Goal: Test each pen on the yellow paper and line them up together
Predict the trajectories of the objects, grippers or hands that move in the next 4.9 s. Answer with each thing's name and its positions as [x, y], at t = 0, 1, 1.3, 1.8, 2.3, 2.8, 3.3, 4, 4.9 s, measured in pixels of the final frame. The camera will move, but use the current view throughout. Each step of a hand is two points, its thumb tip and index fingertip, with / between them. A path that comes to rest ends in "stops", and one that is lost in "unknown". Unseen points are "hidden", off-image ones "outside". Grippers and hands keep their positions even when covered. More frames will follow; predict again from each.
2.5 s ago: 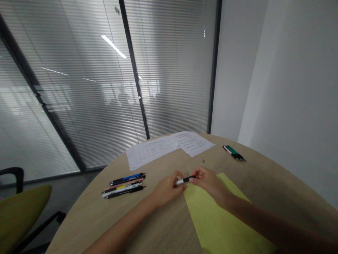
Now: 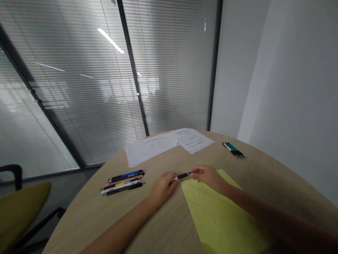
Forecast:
white pen with black grip: [176, 179] [178, 181] [177, 179] [177, 180] [177, 180] [178, 181] [183, 181] [219, 151] [207, 166]
small metal pen tip cone: [191, 172] [192, 177] [191, 175] [191, 175] [191, 176] [191, 175] [195, 168] [200, 157] [197, 185]
left hand: [176, 181]/[180, 179] [178, 182]/[181, 180] [178, 181]/[180, 180] [178, 181]/[180, 179] [178, 181]/[180, 180] [179, 182]/[182, 180] [182, 185]/[185, 179] [207, 247]/[208, 204] [207, 219]/[204, 198]
right hand: [190, 175]/[190, 176] [192, 172]/[196, 182] [192, 176]/[191, 177] [192, 177]/[192, 176] [192, 176]/[192, 177] [191, 173]/[191, 177] [190, 177]/[188, 179] [201, 153]/[204, 158] [195, 161]/[196, 172]

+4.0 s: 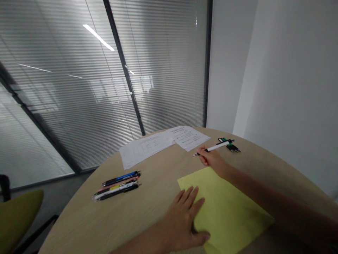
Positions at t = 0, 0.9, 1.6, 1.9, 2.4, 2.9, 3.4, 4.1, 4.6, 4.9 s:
white pen with black grip: [214, 147] [203, 163] [197, 171] [208, 163] [210, 159] [211, 158] [212, 159] [213, 157] [202, 149] [206, 165]
small metal pen tip cone: [195, 155] [193, 184] [193, 195] [203, 185] [206, 179] [208, 179] [209, 180] [210, 178] [184, 154] [186, 169]
left hand: [206, 243]/[205, 200] [205, 216]/[201, 195] [194, 197]/[192, 203] [177, 180]/[176, 173] [172, 182]/[166, 167] [172, 182]/[166, 168] [172, 182]/[166, 168] [176, 184]/[176, 170] [206, 242]/[203, 198] [208, 242]/[205, 199]
right hand: [196, 150]/[200, 155] [191, 158]/[193, 169] [201, 144]/[200, 163] [209, 139]/[216, 153] [212, 133]/[216, 150] [212, 134]/[217, 149] [210, 136]/[218, 150] [205, 139]/[206, 146] [201, 141]/[197, 150] [190, 166]/[193, 166]

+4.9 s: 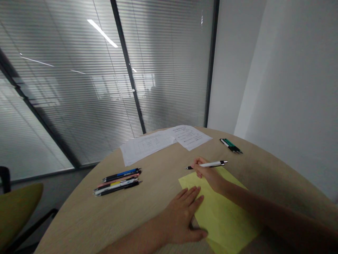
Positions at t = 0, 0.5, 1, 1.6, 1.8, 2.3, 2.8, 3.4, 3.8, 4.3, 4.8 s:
white pen with black grip: [208, 165] [203, 170] [205, 167] [210, 162] [203, 176] [199, 194] [202, 178] [204, 169] stops
small metal pen tip cone: [187, 168] [186, 178] [188, 177] [189, 164] hidden hidden hidden [188, 178] [190, 179] [189, 178] [191, 180]
left hand: [208, 242]/[205, 199] [207, 245]/[204, 199] [206, 245]/[204, 199] [207, 238]/[205, 199] [199, 206]/[191, 205] [208, 213]/[194, 223] [216, 229]/[200, 221] [208, 242]/[202, 197] [206, 239]/[202, 197] stops
right hand: [191, 165]/[194, 166] [187, 172]/[189, 174] [190, 171]/[194, 174] [191, 163]/[192, 165] [190, 168]/[193, 174] [187, 174]/[191, 179] [188, 170]/[191, 175] [189, 172]/[192, 175] [192, 172]/[196, 174] [190, 172]/[194, 175] [193, 174]/[195, 176]

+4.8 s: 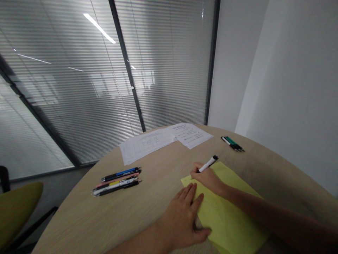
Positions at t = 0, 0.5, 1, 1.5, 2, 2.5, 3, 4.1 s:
white pen with black grip: [205, 167] [211, 163] [215, 153] [214, 156] [221, 156] [224, 153] [225, 152] [251, 141]
small metal pen tip cone: [192, 179] [192, 169] [217, 174] [218, 176] [218, 176] [218, 174] [219, 172] [262, 154]
left hand: [209, 238]/[204, 196] [208, 238]/[203, 197] [209, 230]/[202, 197] [207, 227]/[202, 195] [181, 187]/[172, 168] [180, 188]/[172, 169] [180, 187]/[172, 168] [178, 185]/[171, 167]
right hand: [193, 172]/[196, 174] [192, 165]/[198, 168] [203, 144]/[203, 152] [203, 144]/[204, 145] [216, 134]/[220, 147] [223, 128]/[223, 145] [222, 130]/[226, 143] [243, 141]/[238, 136]

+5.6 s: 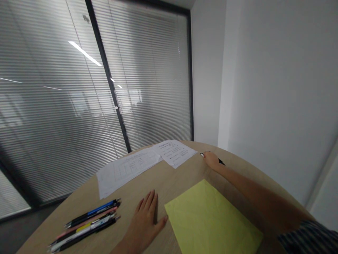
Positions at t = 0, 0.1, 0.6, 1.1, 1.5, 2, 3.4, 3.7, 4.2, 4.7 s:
white pen with black grip: hidden hidden [207, 155] [212, 156] [214, 157] [218, 157] [208, 155] [207, 157] [208, 158] [210, 160]
right hand: [203, 156]/[204, 155] [205, 155]/[207, 156] [208, 156]/[208, 157] [209, 154]/[205, 152] [207, 149]/[205, 149] [216, 139]/[218, 148] [205, 153]/[205, 154] [206, 154]/[206, 155] [206, 155]/[207, 156] [213, 157]/[213, 158]

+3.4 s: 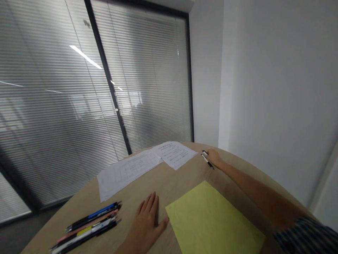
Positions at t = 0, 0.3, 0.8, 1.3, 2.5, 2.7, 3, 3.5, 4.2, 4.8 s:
right hand: [205, 154]/[206, 155] [207, 155]/[206, 156] [206, 156]/[207, 158] [214, 158]/[213, 160] [213, 159]/[214, 162] [215, 156]/[216, 159] [216, 158]/[218, 161] [218, 158]/[219, 162] [215, 157]/[216, 161] [207, 161]/[208, 157]

